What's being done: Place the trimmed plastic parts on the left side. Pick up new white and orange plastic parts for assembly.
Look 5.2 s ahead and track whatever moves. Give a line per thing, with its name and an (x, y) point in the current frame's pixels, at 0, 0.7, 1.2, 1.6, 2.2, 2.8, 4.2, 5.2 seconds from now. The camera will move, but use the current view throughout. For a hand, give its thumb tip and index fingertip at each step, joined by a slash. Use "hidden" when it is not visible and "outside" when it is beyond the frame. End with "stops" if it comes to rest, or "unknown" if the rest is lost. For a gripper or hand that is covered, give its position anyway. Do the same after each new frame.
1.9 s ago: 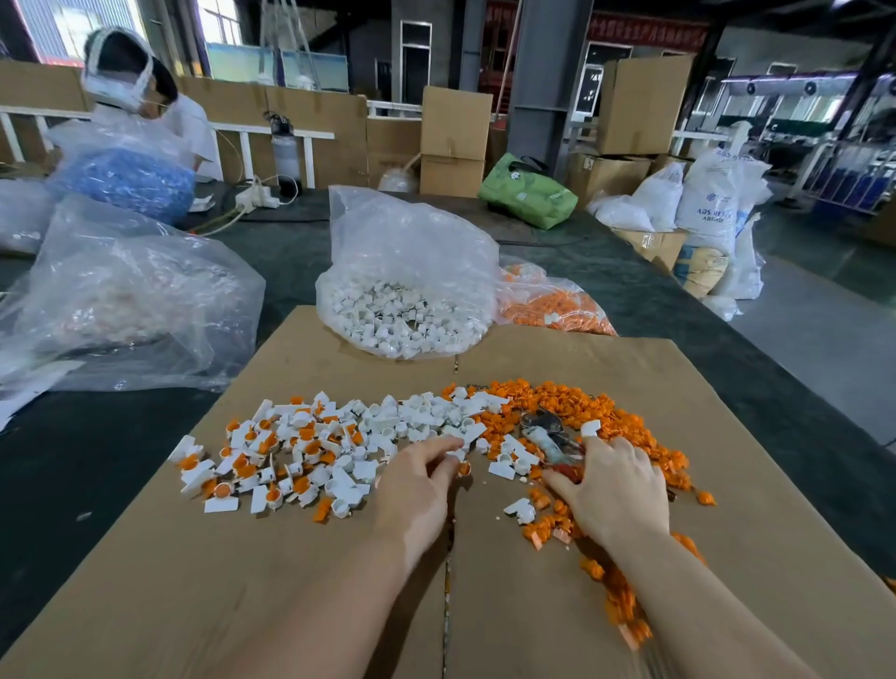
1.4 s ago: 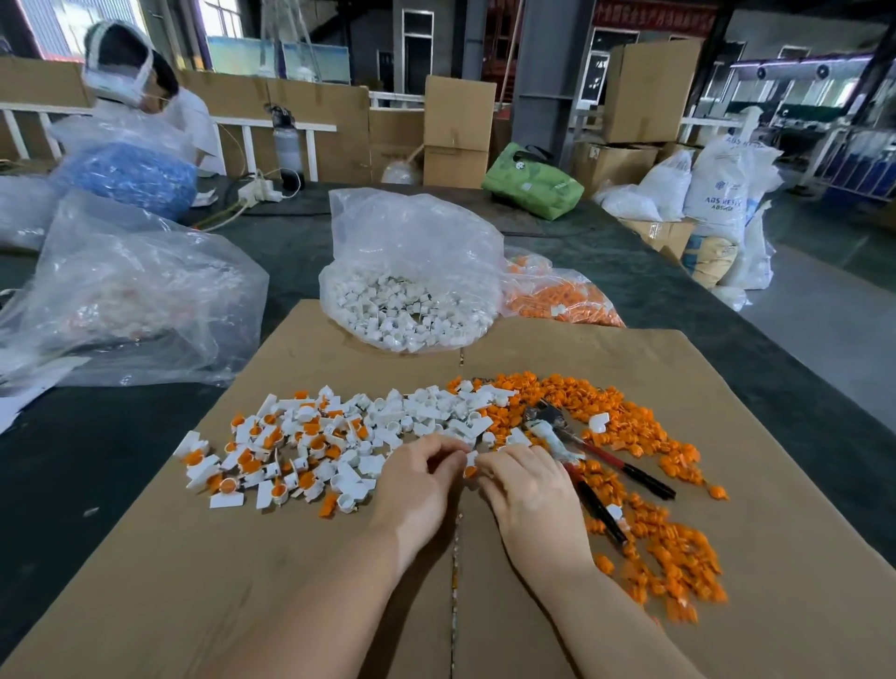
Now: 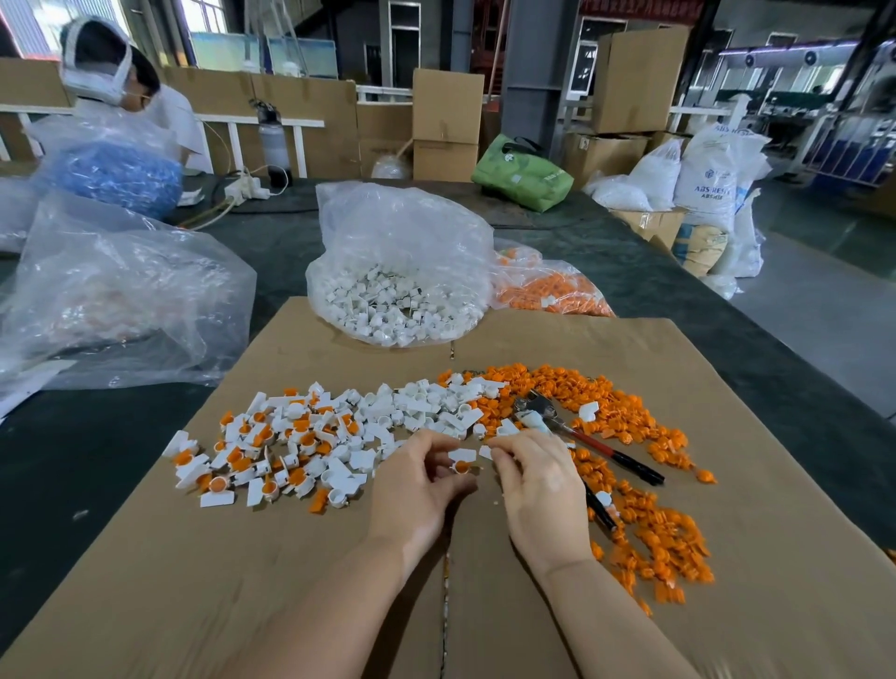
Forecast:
left hand: (479, 474)/(463, 442) (477, 475)/(467, 456) (475, 479)/(468, 459) (474, 474)/(466, 448) (472, 473)/(464, 438) (476, 470)/(466, 443) (409, 425)/(433, 378) (430, 446)/(468, 407)
right hand: (497, 453)/(489, 450) (472, 482)/(483, 484) (470, 487)/(486, 488) (476, 477)/(476, 477) (500, 463)/(483, 452) (479, 470)/(469, 463) (521, 488)/(518, 458) (607, 447)/(580, 434)

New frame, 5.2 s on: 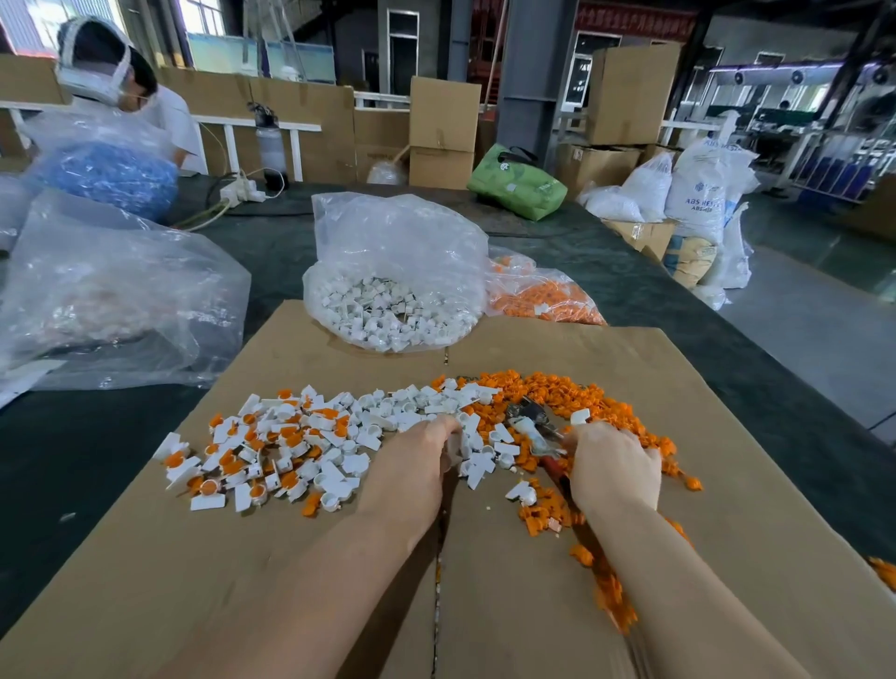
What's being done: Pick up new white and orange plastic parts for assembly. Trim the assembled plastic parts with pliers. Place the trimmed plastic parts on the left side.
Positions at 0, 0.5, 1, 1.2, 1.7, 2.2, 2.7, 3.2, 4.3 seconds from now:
small orange plastic part: hidden hidden (484, 458) (478, 459) (473, 461) (468, 469) stops
left hand: (424, 451)/(462, 413) (465, 447)/(477, 440) (455, 462)/(459, 457) (455, 453)/(459, 444) (457, 457)/(459, 436) (454, 458)/(457, 453) (446, 453)/(454, 448) (449, 454)/(456, 451) (457, 456)/(454, 451)
right hand: (598, 454)/(572, 441) (555, 414)/(560, 412) (490, 471)/(486, 448) (483, 464)/(484, 461) (476, 463)/(483, 471) (475, 480)/(488, 495) (463, 478)/(474, 469) (467, 476)/(460, 453) (465, 476)/(468, 446)

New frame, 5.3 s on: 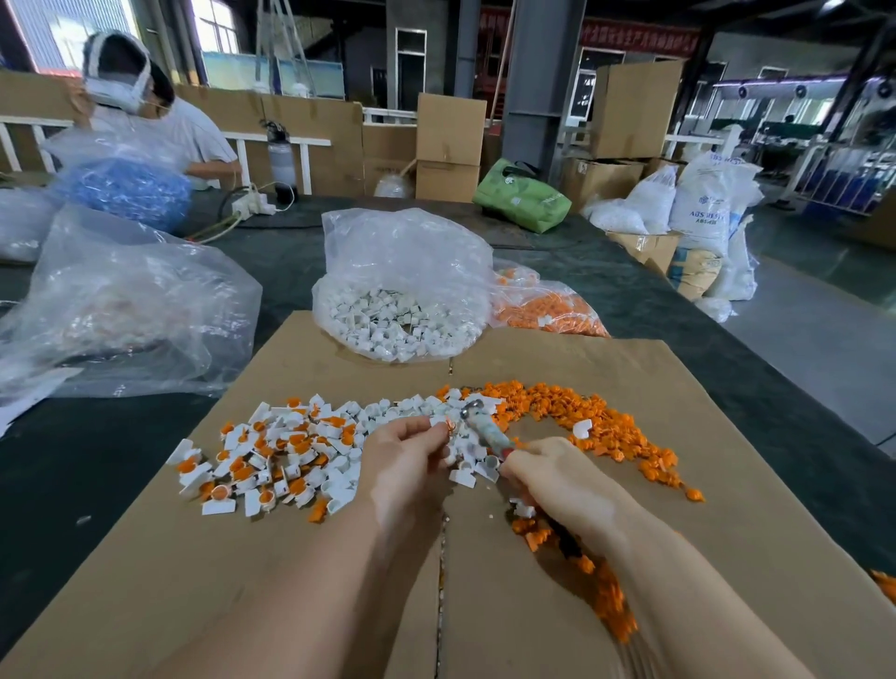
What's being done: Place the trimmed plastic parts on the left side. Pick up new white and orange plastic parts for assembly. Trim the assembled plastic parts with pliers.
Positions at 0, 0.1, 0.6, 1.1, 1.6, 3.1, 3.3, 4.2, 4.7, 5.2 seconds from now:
pliers with red and black handles: (497, 445) (493, 452) (486, 454) (493, 457) (499, 466) (569, 462) stops
small white plastic part: (440, 423) (434, 421) (431, 421) (438, 422) (442, 430) (463, 474) (463, 477) hidden hidden hidden
small orange plastic part: (449, 424) (445, 421) (441, 423) hidden hidden (461, 483) (462, 485) hidden hidden hidden
left hand: (449, 428)/(448, 433) (441, 425)/(442, 431) (433, 425)/(432, 426) (439, 432)/(440, 436) (447, 436)/(448, 435) (471, 486)/(471, 455) (474, 486)/(473, 454) (356, 433)/(366, 403) (473, 470)/(473, 433) (472, 477)/(480, 459)
right hand: (505, 467)/(519, 479) (500, 479)/(513, 490) (492, 485)/(498, 494) (490, 478)/(502, 480) (489, 482)/(512, 487) (484, 480)/(480, 477) (478, 488)/(473, 480) (516, 504)/(514, 488) (527, 497)/(531, 474) (511, 486)/(511, 468)

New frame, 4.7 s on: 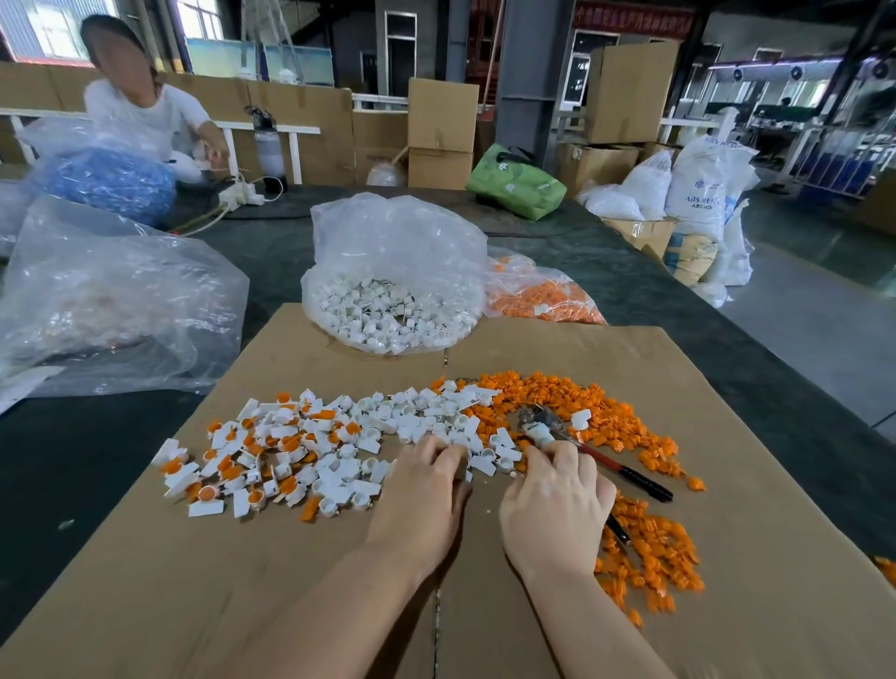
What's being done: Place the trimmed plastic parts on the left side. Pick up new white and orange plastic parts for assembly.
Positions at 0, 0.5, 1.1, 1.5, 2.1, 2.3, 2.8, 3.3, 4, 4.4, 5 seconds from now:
small white plastic part: hidden hidden (467, 479) (464, 462) (464, 468) (466, 471) (465, 472) (465, 471) (459, 467) (458, 465) (455, 454)
small orange plastic part: hidden hidden hidden (478, 459) (475, 472) (478, 476) (473, 478) (472, 475) (469, 471) (471, 471) (468, 458)
left hand: (469, 464)/(469, 426) (468, 472)/(476, 453) (474, 476)/(477, 450) (464, 459)/(465, 465) (465, 465)/(467, 464) (468, 468)/(472, 467) (462, 467)/(466, 468) (462, 463)/(466, 465) (456, 462)/(465, 456) (466, 467)/(464, 455) (468, 453)/(459, 446)
right hand: (525, 490)/(528, 467) (508, 479)/(509, 461) (512, 479)/(504, 467) (487, 467)/(489, 469) (483, 483)/(497, 495) (484, 487)/(499, 499) (481, 489)/(498, 501) (473, 477)/(482, 492) (472, 480)/(463, 457) (474, 481)/(464, 459) (560, 463)/(581, 446)

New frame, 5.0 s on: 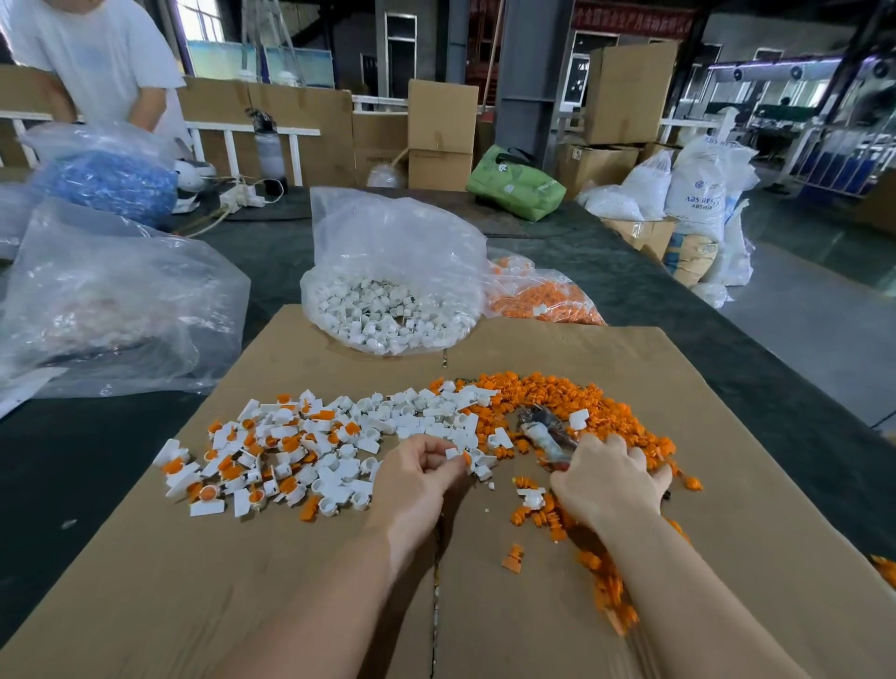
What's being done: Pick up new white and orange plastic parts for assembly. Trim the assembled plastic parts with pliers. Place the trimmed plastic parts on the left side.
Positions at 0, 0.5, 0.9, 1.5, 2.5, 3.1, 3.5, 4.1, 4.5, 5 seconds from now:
pliers with red and black handles: (554, 445) (500, 437) (496, 449) (505, 461) (565, 454) stops
small white plastic part: (454, 454) (438, 409) (435, 415) (446, 424) (472, 463) (467, 471) hidden hidden hidden hidden
small orange plastic part: (466, 458) (451, 410) (447, 415) hidden (468, 477) (468, 482) hidden hidden hidden hidden
left hand: (466, 452)/(457, 446) (446, 413)/(445, 412) (443, 420)/(442, 420) (453, 432)/(453, 428) (464, 455)/(475, 452) (479, 486)/(483, 455) (456, 469)/(470, 451) (443, 458)/(423, 408) (492, 468)/(489, 459) (464, 467)/(480, 460)
right hand: (557, 462)/(579, 446) (502, 451)/(510, 470) (501, 475)/(494, 484) (492, 468)/(513, 480) (484, 484)/(475, 473) (486, 486)/(481, 481) (492, 480)/(487, 477) (527, 498)/(521, 461) (515, 484)/(504, 467) (507, 480)/(499, 473)

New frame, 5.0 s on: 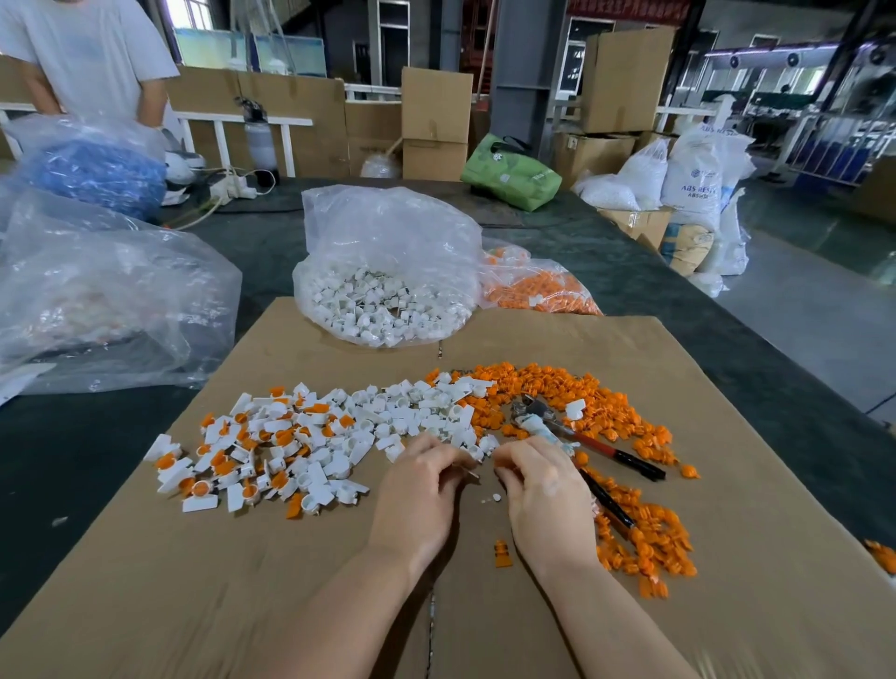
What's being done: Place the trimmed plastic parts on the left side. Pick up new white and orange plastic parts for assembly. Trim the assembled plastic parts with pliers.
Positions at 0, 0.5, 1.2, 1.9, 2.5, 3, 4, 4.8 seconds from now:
pliers with red and black handles: (563, 445) (563, 445) (563, 445) (563, 445) (563, 445) (563, 445) (499, 433) (495, 446)
small white plastic part: (472, 472) (466, 463) (464, 460) (460, 462) (459, 461) (462, 455) (439, 409) (433, 408)
small orange plastic part: hidden (487, 462) (477, 460) (470, 467) (469, 469) (470, 468) (452, 410) hidden
left hand: (460, 459)/(476, 451) (470, 460)/(473, 461) (466, 460)/(468, 459) (455, 456)/(466, 453) (453, 454)/(468, 450) (464, 456)/(461, 447) (448, 411)/(452, 413) (440, 412)/(442, 415)
right hand: (504, 471)/(495, 465) (493, 462)/(493, 461) (482, 464)/(494, 473) (473, 483)/(486, 487) (476, 482)/(467, 457) (474, 484)/(475, 451) (495, 451)/(512, 471) (490, 461)/(502, 468)

